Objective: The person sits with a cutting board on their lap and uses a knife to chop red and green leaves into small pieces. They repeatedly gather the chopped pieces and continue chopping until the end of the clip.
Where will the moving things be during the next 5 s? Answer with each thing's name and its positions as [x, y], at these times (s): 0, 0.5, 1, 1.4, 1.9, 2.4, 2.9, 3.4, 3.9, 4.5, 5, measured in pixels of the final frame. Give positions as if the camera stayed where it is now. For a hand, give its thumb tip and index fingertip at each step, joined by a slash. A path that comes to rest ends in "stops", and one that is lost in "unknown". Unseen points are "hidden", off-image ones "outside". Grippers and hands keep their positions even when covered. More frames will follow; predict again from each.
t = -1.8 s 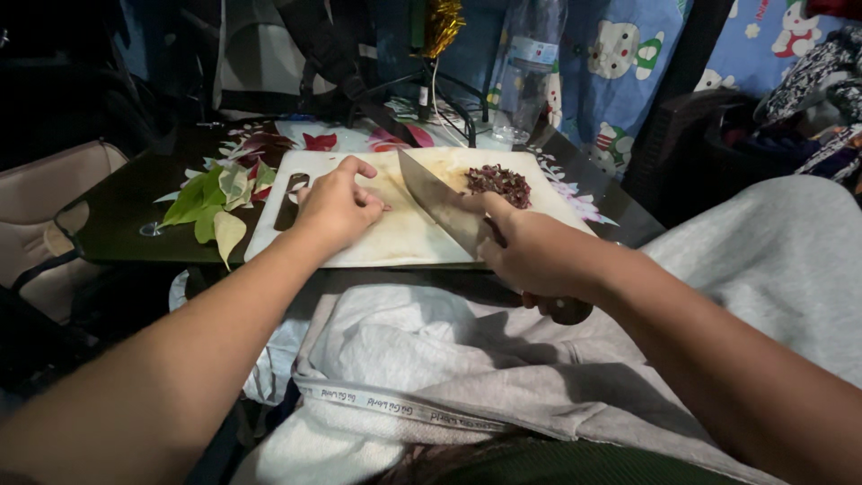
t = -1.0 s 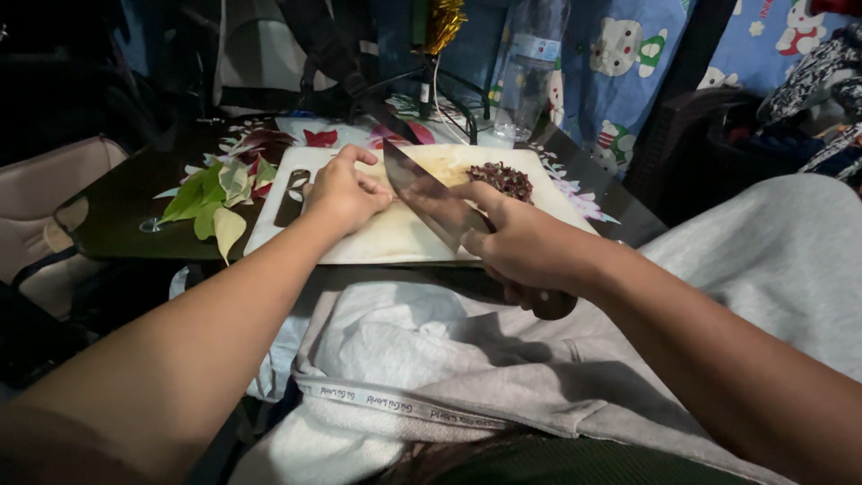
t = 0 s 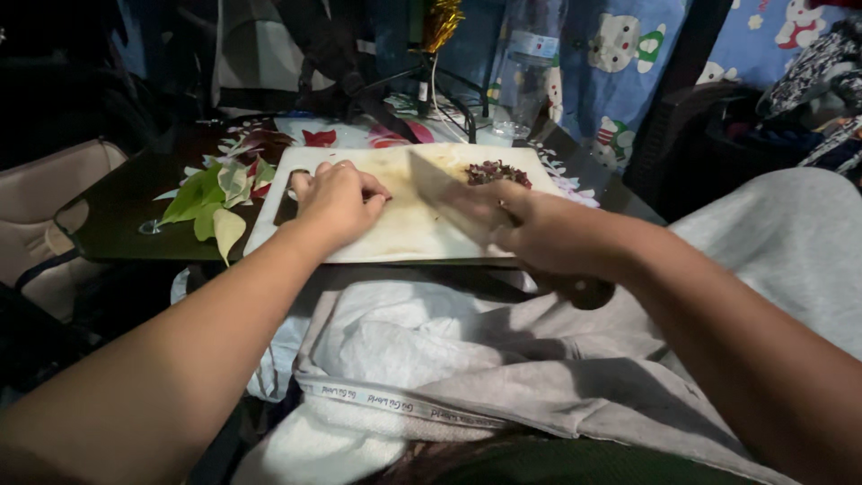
kitchen knife with dark handle: [478, 218] [456, 221] [441, 218] [461, 226] [477, 217] [446, 223] [464, 225] [463, 216] [441, 222] [449, 223] [457, 221]
left hand: [380, 204]/[381, 202] [382, 203]/[372, 169] [379, 204]/[367, 174] [380, 203]/[368, 180] [375, 202]/[364, 174] [377, 203]/[369, 176] [375, 203]/[367, 173] [378, 202]/[369, 172] [375, 203]/[369, 175] [378, 204]/[368, 176] [379, 203]/[369, 168]
right hand: [487, 238]/[474, 193] [460, 242]/[451, 197] [440, 235]/[438, 190] [475, 247]/[467, 209] [484, 233]/[477, 194] [454, 242]/[445, 196] [477, 243]/[463, 204] [470, 233]/[458, 190] [452, 245]/[425, 205] [462, 247]/[448, 196] [465, 240]/[453, 203]

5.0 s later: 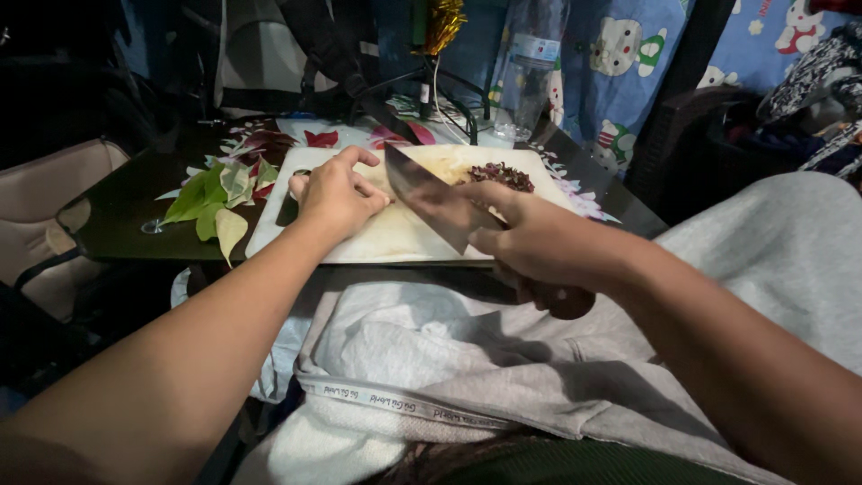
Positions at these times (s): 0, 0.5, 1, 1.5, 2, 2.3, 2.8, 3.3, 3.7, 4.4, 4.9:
kitchen knife with dark handle: [462, 220] [450, 222] [465, 224] [492, 215] [447, 218] [450, 222] [445, 222] [448, 219] [505, 213] [434, 217] [516, 214]
right hand: [470, 239]/[458, 202] [458, 242]/[453, 198] [473, 244]/[460, 202] [498, 232]/[491, 189] [448, 239]/[442, 195] [456, 244]/[438, 199] [446, 243]/[441, 201] [457, 246]/[429, 193] [503, 227]/[497, 194] [441, 236]/[408, 182] [518, 231]/[511, 190]

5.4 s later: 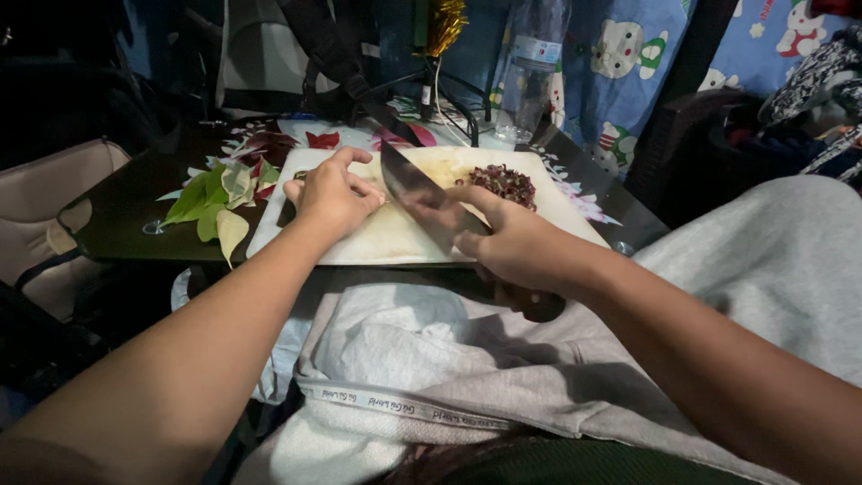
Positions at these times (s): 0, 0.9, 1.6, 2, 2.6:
kitchen knife with dark handle: [450, 221] [484, 220] [517, 210] [514, 210] [467, 211]
left hand: [380, 200]/[367, 161] [370, 185]/[364, 158] [349, 189]/[344, 150] [350, 187]/[350, 152] [324, 165]/[322, 131]
right hand: [455, 242]/[445, 207] [489, 237]/[477, 193] [523, 226]/[514, 180] [527, 233]/[521, 196] [485, 239]/[475, 203]

